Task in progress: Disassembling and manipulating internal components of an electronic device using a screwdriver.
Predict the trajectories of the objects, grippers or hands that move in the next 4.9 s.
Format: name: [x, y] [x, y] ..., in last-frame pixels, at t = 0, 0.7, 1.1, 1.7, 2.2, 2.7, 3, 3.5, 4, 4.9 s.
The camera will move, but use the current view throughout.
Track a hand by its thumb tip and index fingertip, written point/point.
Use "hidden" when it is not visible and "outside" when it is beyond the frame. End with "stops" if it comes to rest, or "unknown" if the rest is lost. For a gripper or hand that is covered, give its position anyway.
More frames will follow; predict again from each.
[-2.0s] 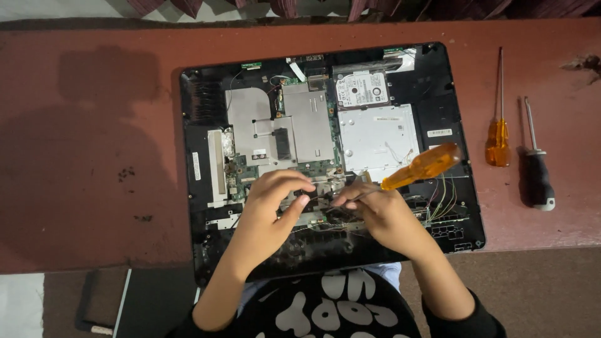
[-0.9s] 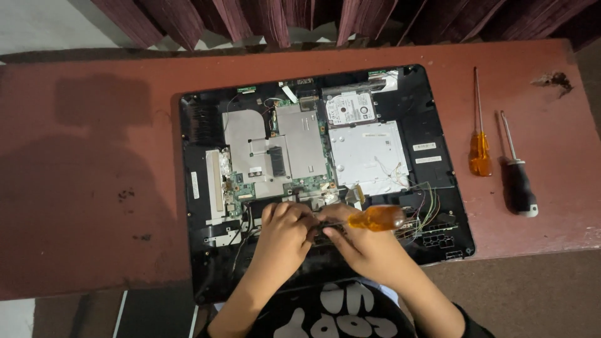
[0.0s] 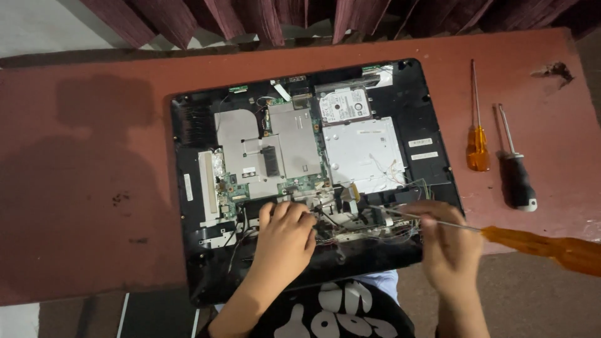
large orange-handled screwdriver: [512, 238] [448, 265] [457, 255] [468, 268] [393, 246] [378, 244] [366, 234] [362, 221] [412, 224] outside
left hand: [317, 232]/[311, 226] [314, 229]/[312, 219] [312, 231]/[307, 225] [312, 233]/[307, 227] [309, 241]/[303, 230] [308, 239]/[302, 233] [310, 238]/[301, 232] [307, 240]/[300, 233] [312, 239]/[301, 231] [375, 244]/[376, 234]
right hand: [422, 217]/[406, 208] [403, 229]/[385, 224] [405, 234]/[386, 226] [401, 239]/[389, 240] [351, 237]/[336, 230] [351, 232]/[329, 226] [331, 242]/[353, 213] [336, 230]/[326, 221] [358, 229]/[344, 220] [547, 227]/[553, 229]

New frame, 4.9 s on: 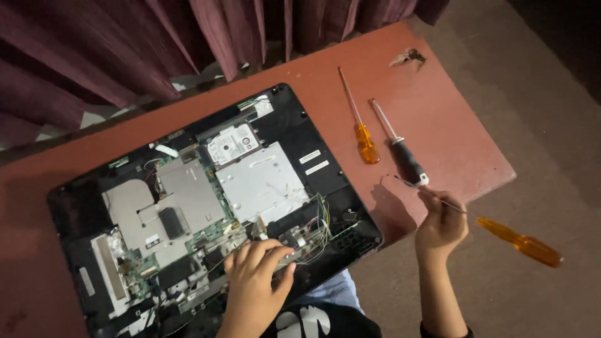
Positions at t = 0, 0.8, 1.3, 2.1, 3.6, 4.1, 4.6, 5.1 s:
large orange-handled screwdriver: [490, 225] [494, 212] [463, 197] [454, 241] [419, 251] [442, 252] [410, 245] [412, 242]
black and gray handled screwdriver: [400, 148] [400, 148] [400, 148] [400, 148] [400, 148] [405, 145] [421, 136] [421, 136]
left hand: [293, 266]/[292, 256] [283, 262]/[282, 250] [282, 264]/[283, 253] [276, 268]/[276, 257] stops
right hand: [434, 196]/[437, 196] [438, 192]/[438, 192] [401, 189]/[403, 189] [401, 194]/[399, 185] [407, 177]/[389, 176] [418, 180]/[403, 175] [411, 182]/[404, 168] [409, 180]/[400, 162]

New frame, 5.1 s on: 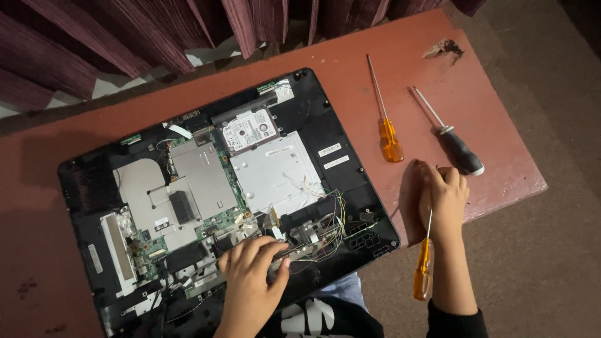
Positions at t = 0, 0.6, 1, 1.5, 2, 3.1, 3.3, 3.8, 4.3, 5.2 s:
large orange-handled screwdriver: [426, 248] [430, 251] [433, 252] [424, 250] [427, 255] [436, 218] [427, 227] [420, 230] [397, 320] [303, 324]
black and gray handled screwdriver: [450, 137] [450, 137] [450, 137] [450, 137] [450, 137] [448, 135] [438, 137] [413, 129] [407, 134] [407, 134]
left hand: [287, 262]/[286, 248] [286, 261]/[286, 249] [287, 262]/[288, 249] [289, 263]/[289, 249] [288, 257]/[289, 247] [290, 255]/[290, 244] [291, 255]/[293, 244] [289, 257]/[289, 244] [271, 280]/[269, 259] [271, 329]/[286, 311]
right hand: [430, 183]/[423, 163] [431, 180]/[424, 169] [436, 182]/[427, 167] [431, 183]/[421, 171] [416, 187]/[410, 172] [458, 166]/[469, 165] [447, 171]/[460, 168] [420, 169]/[435, 150] [398, 234]/[409, 241] outside/[270, 317]

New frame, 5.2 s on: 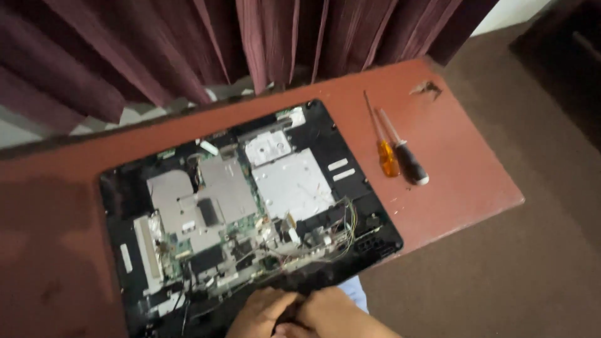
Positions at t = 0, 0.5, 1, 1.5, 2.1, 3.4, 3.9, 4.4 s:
large orange-handled screwdriver: [324, 318] [257, 312] [260, 259] [337, 233] [375, 248] [362, 271] [359, 268] [355, 304]
narrow green and silver circuit board: [235, 279] [235, 279] [235, 279] [235, 279] [235, 279] hidden [198, 282] [260, 283]
left hand: [295, 323]/[307, 309] outside/[285, 330] [207, 329]/[197, 305] [191, 305]/[193, 293] [239, 290]/[235, 281] [243, 294]/[240, 294] [182, 290]/[171, 266] [250, 295]/[244, 306]
right hand: [279, 333]/[291, 315] outside [269, 337]/outside [273, 253]/[265, 258] [316, 244]/[310, 247] [304, 256]/[299, 252] [304, 254]/[298, 249] [326, 261]/[305, 268]

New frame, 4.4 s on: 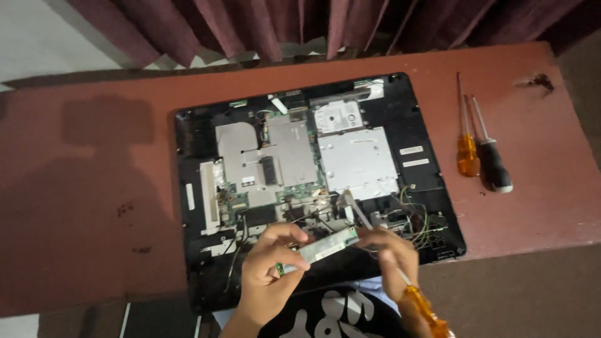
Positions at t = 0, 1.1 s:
large orange-handled screwdriver: [415, 297] [556, 309]
narrow green and silver circuit board: [318, 250] [548, 208]
left hand: [309, 259]/[306, 268] [296, 235]/[288, 201]
right hand: [392, 246]/[363, 246] [544, 242]/[537, 242]

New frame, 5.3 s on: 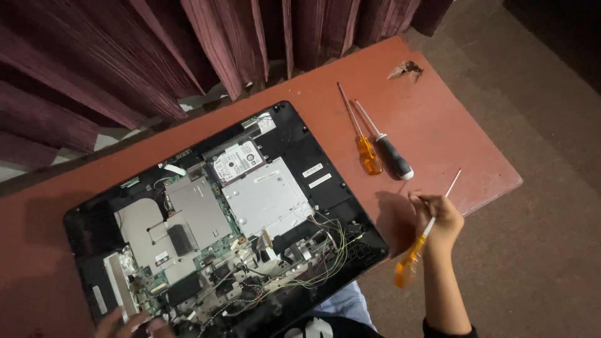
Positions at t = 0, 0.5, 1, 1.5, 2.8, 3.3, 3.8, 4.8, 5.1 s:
large orange-handled screwdriver: [420, 242] [375, 289] [244, 317] [146, 319] hidden hidden hidden [399, 225] [412, 217]
left hand: [141, 323]/[138, 305] [262, 314]/[269, 301] outside outside [8, 321]/[9, 325] outside outside outside/[139, 328] outside/[108, 332]
right hand: [409, 196]/[414, 203] [320, 261]/[343, 263] [202, 313]/[226, 311] outside unknown

